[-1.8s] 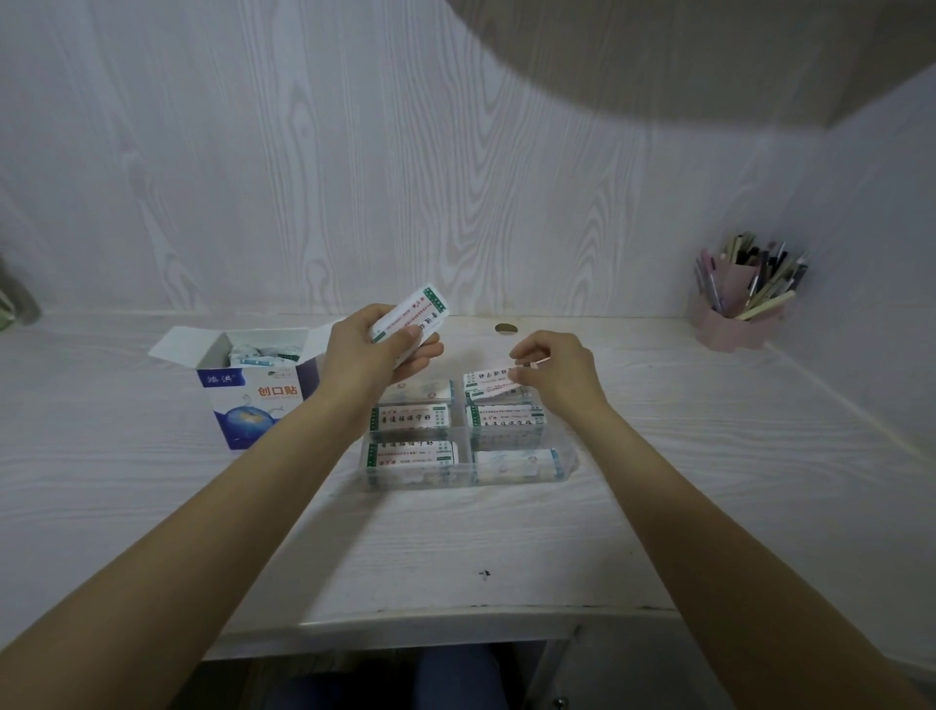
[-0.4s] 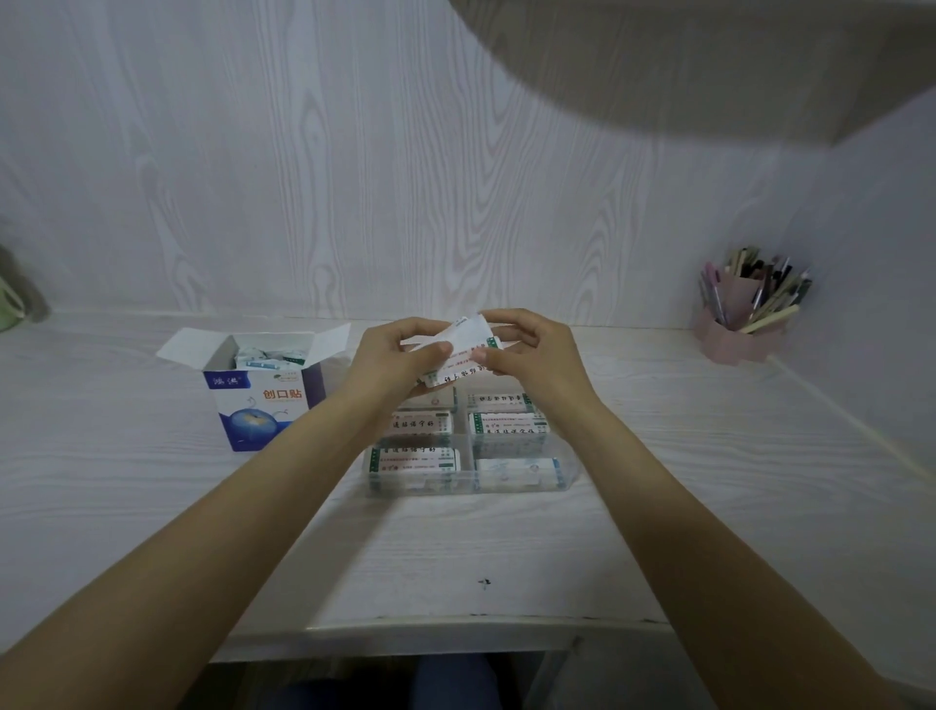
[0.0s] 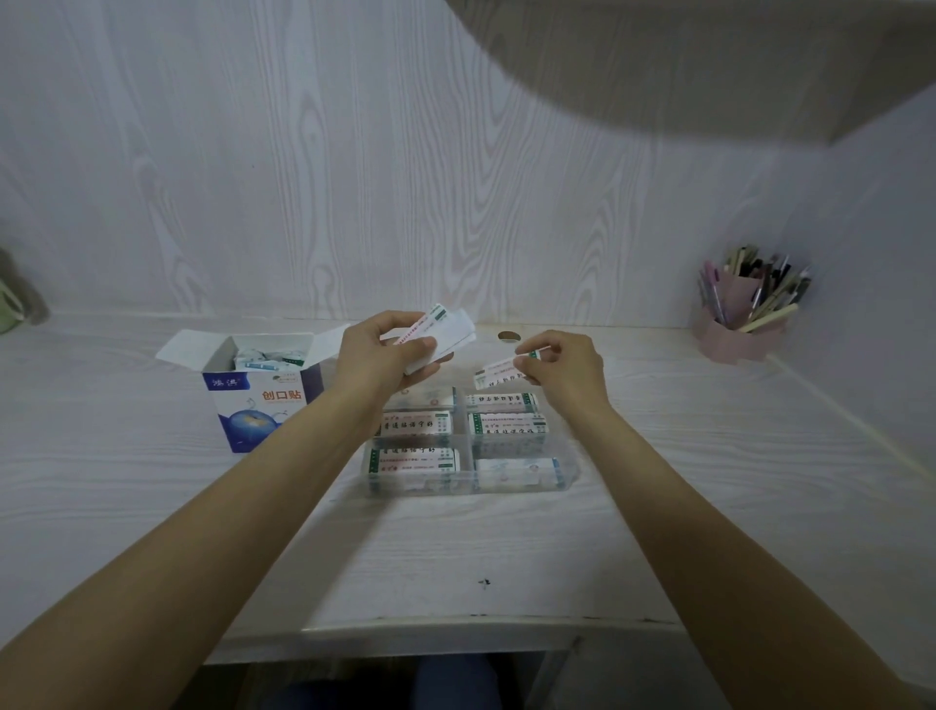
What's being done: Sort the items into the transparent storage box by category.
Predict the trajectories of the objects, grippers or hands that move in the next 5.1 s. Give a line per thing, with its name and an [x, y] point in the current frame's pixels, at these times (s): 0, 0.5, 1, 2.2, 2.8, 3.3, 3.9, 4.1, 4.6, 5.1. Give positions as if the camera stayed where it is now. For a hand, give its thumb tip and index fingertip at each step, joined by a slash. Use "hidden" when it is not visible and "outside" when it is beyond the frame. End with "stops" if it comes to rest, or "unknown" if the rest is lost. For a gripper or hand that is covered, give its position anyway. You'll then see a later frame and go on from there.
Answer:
bunch of wrapped bandages: [436, 335] [438, 334] [442, 334] [430, 328] [429, 330] [446, 344] [439, 330] [446, 330] [473, 355] [508, 385]
green-and-white wrapped bandage: [505, 370] [488, 400] [488, 403] [498, 401] hidden hidden hidden hidden hidden hidden
green-and-white wrapped bandage: hidden hidden hidden [478, 350] [497, 393] [502, 397] hidden hidden hidden hidden
left hand: [430, 347]/[429, 324] [434, 346]/[433, 322] [437, 346]/[438, 322] [425, 327]/[433, 313] [424, 336]/[432, 319] [443, 355]/[448, 341] [427, 330]/[433, 326] [433, 329]/[438, 324] [481, 350]/[486, 348] [436, 371]/[476, 352]
right hand: [517, 360]/[515, 353] [501, 396]/[517, 394] [509, 391]/[527, 378] [506, 332]/[510, 341] [521, 381]/[510, 376] [500, 338]/[496, 350] [526, 380]/[523, 379] [513, 390]/[513, 390] [495, 346]/[491, 355] [531, 375]/[526, 366]

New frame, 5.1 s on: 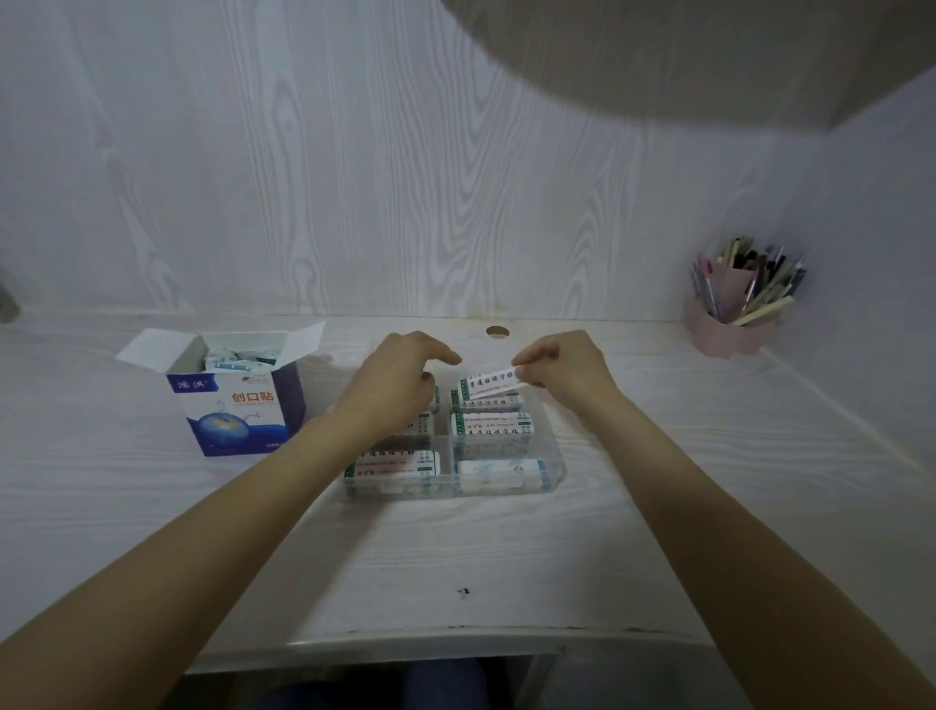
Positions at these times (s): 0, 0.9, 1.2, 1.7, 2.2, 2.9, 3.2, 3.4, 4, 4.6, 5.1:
bunch of wrapped bandages: [493, 384] [483, 396] [479, 398] hidden hidden hidden hidden hidden hidden hidden hidden
bunch of mixed wrapped bandages: hidden hidden hidden hidden hidden [232, 332] [243, 272] [275, 266] [319, 306] [319, 313] [307, 320]
blue-and-white wrapped bandage: hidden hidden hidden hidden hidden hidden hidden hidden [339, 343] [359, 347] [398, 374]
left hand: [416, 370]/[459, 350] [425, 388]/[465, 380] [393, 352]/[430, 332] [186, 374]/[210, 320] [184, 386]/[197, 367] [209, 325]/[225, 309] [240, 278]/[259, 287] [278, 287]/[292, 290] [331, 335]/[333, 322] [325, 326]/[326, 315] [314, 335]/[312, 317]
right hand: [517, 373]/[512, 364] [502, 391]/[524, 378] [487, 363]/[503, 363] [254, 329]/[250, 327] [237, 356]/[229, 364] [234, 292]/[228, 289] [252, 248]/[249, 233] [288, 255]/[289, 231] [369, 336]/[375, 321] [388, 340]/[388, 323] [426, 363]/[428, 355]

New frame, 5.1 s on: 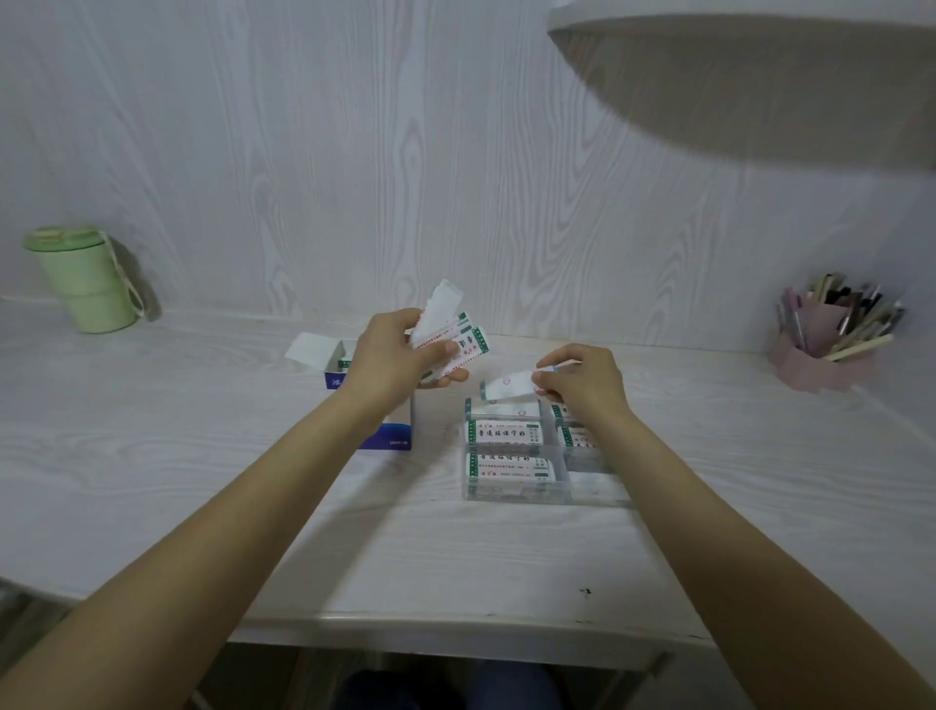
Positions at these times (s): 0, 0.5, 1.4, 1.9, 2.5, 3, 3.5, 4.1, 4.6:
bunch of mixed wrapped bandages: [450, 331] [447, 328] [473, 369] [458, 354] [453, 354] [492, 361] [571, 356] [580, 348] [550, 354]
blue-and-white wrapped bandage: [513, 385] [492, 408] [511, 409] hidden hidden hidden hidden hidden hidden
blue-and-white wrapped bandage: hidden hidden [509, 338] [500, 395] [490, 407] [505, 409] stops
green-and-white wrapped bandage: hidden hidden hidden hidden hidden hidden [568, 384] [596, 375] [582, 409]
left hand: [455, 345]/[455, 329] [458, 340]/[455, 322] [479, 374]/[486, 368] [461, 362]/[469, 350] [458, 360]/[462, 346] [482, 346]/[498, 357] [571, 375]/[573, 367] [572, 361]/[575, 372] [540, 351]/[549, 357]
right hand: [536, 377]/[539, 369] [517, 404]/[515, 398] [533, 315]/[537, 321] [519, 391]/[512, 385] [515, 390]/[504, 390] [506, 365]/[510, 347] [584, 365]/[588, 357] [611, 369]/[606, 348] [600, 397]/[596, 397]

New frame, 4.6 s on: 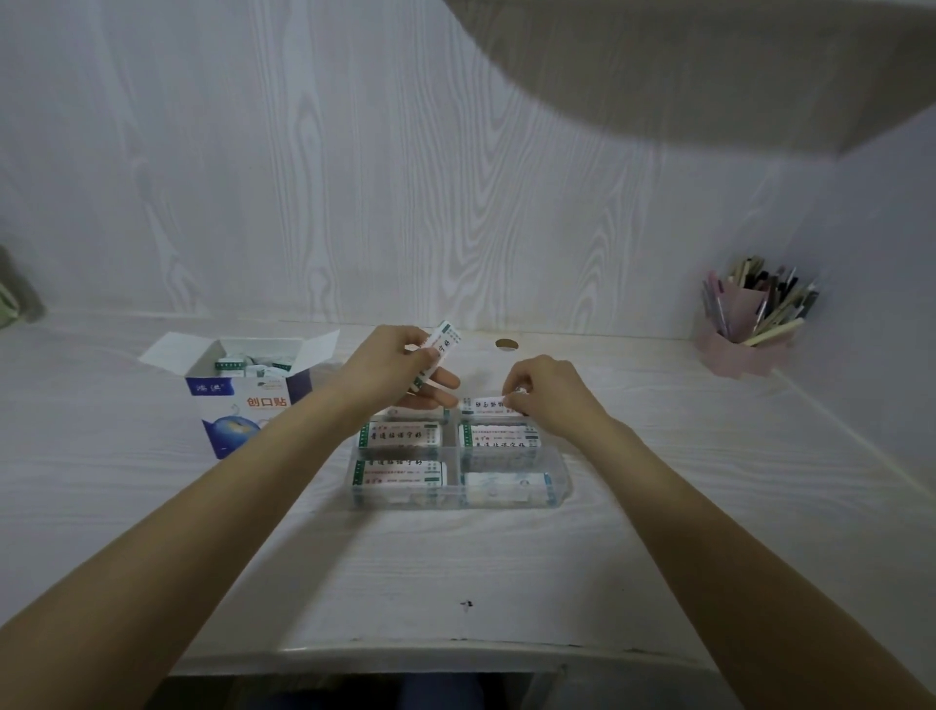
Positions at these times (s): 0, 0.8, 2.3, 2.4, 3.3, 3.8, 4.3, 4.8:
bunch of mixed wrapped bandages: [436, 351] [499, 396] [483, 410] stops
bunch of green-and-white bandages: hidden hidden hidden hidden [257, 330] [332, 303] [394, 329] [390, 331]
green-and-white wrapped bandage: hidden hidden hidden hidden hidden hidden [392, 373] [434, 371]
left hand: [432, 347]/[445, 354] [442, 374]/[473, 368] [236, 422]/[239, 333] [231, 425]/[232, 337] [259, 353]/[248, 310] [341, 324]/[349, 334] [400, 350]/[407, 343] [400, 361]/[399, 349]
right hand: [507, 392]/[505, 393] [518, 382]/[514, 379] [275, 371]/[279, 356] [278, 376]/[282, 364] [274, 311]/[278, 318] [341, 307]/[334, 293] [419, 359]/[421, 321] [460, 357]/[459, 336]

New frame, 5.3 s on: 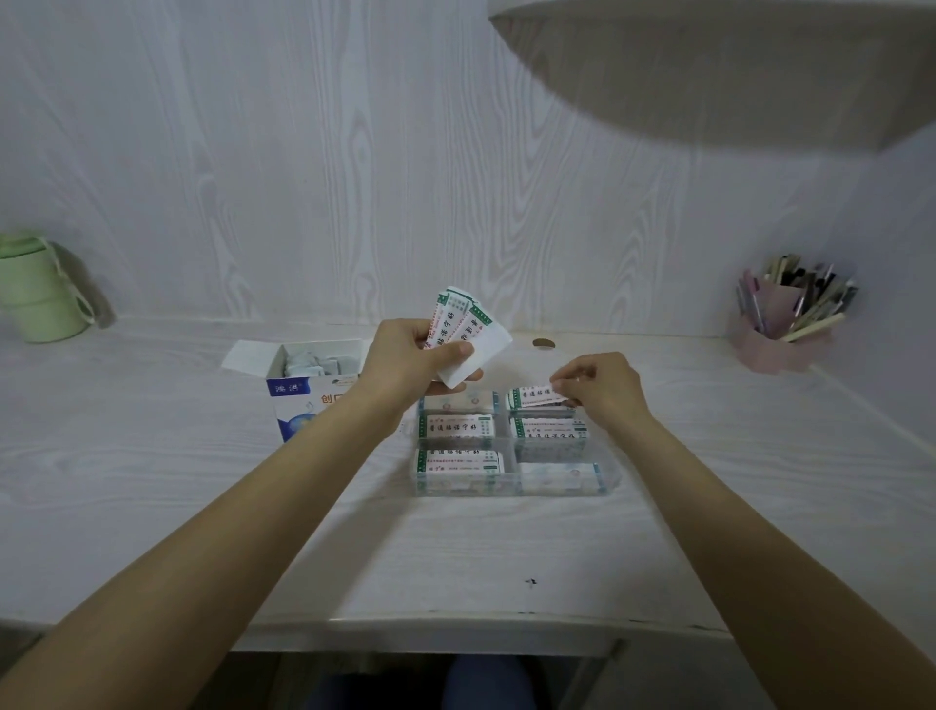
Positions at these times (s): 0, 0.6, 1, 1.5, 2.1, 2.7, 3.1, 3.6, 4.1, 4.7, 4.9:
bunch of green-and-white bandages: [464, 325] [470, 327] [468, 323] [487, 324] [497, 341] [492, 339] [495, 338] [495, 346] [478, 332] [468, 330] [470, 330]
green-and-white wrapped bandage: [481, 351] [491, 354] [532, 365] [544, 427] stops
green-and-white wrapped bandage: hidden hidden hidden hidden hidden [499, 381] [500, 384] [510, 377] [534, 359] [528, 400] [526, 402]
left hand: [467, 349]/[465, 336] [479, 354]/[477, 339] [477, 342]/[478, 330] [495, 343]/[497, 332] [510, 368]/[507, 353] [509, 356]/[510, 353] [494, 350]/[505, 361] [502, 368]/[505, 368] [487, 348]/[485, 344] [475, 343]/[472, 338] [475, 343]/[474, 338]
right hand: [556, 384]/[553, 381] [528, 332]/[522, 340] [566, 338]/[560, 354] [558, 412]/[550, 411] [532, 338]/[527, 342] [515, 361]/[523, 337] [508, 369]/[519, 354] [522, 367]/[545, 356] [546, 354]/[540, 343] [553, 387]/[540, 389] [551, 383]/[535, 387]

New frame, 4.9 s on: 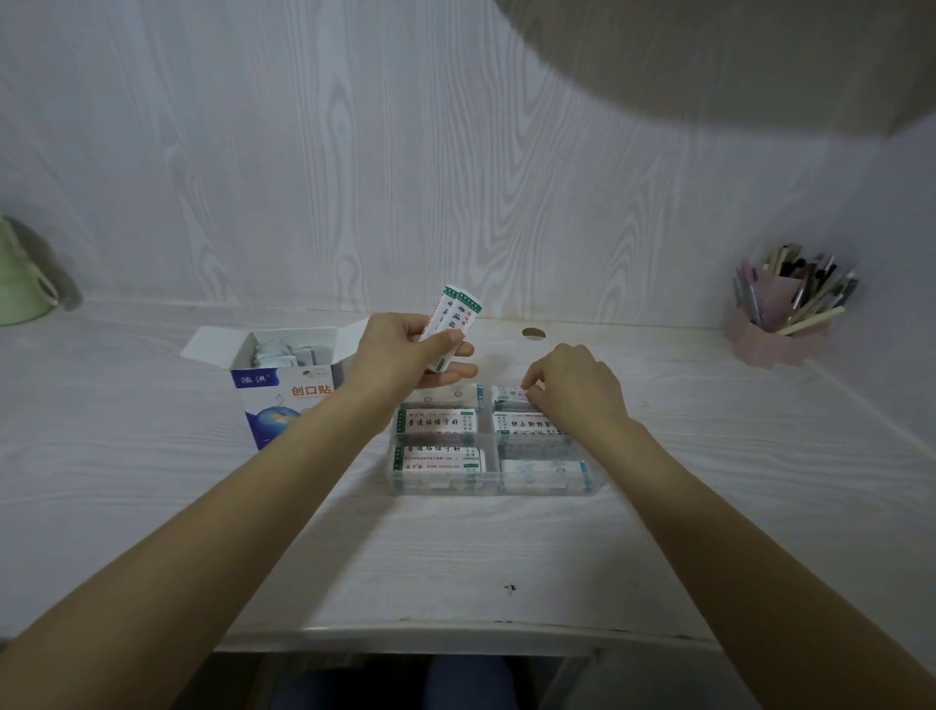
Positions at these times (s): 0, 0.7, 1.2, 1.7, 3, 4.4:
bunch of green-and-white bandages: [452, 319] [451, 318] [452, 316] [447, 314] [490, 376] [526, 471]
left hand: [457, 334]/[457, 327] [455, 333]/[455, 327] [456, 330]/[456, 324] [452, 327]/[452, 321] [490, 365]/[496, 377] [476, 444]/[522, 442]
right hand: [538, 376]/[522, 380] [508, 389]/[526, 397] [507, 392]/[529, 398] [504, 389]/[517, 395] [497, 384]/[507, 346] [559, 447]/[555, 433]

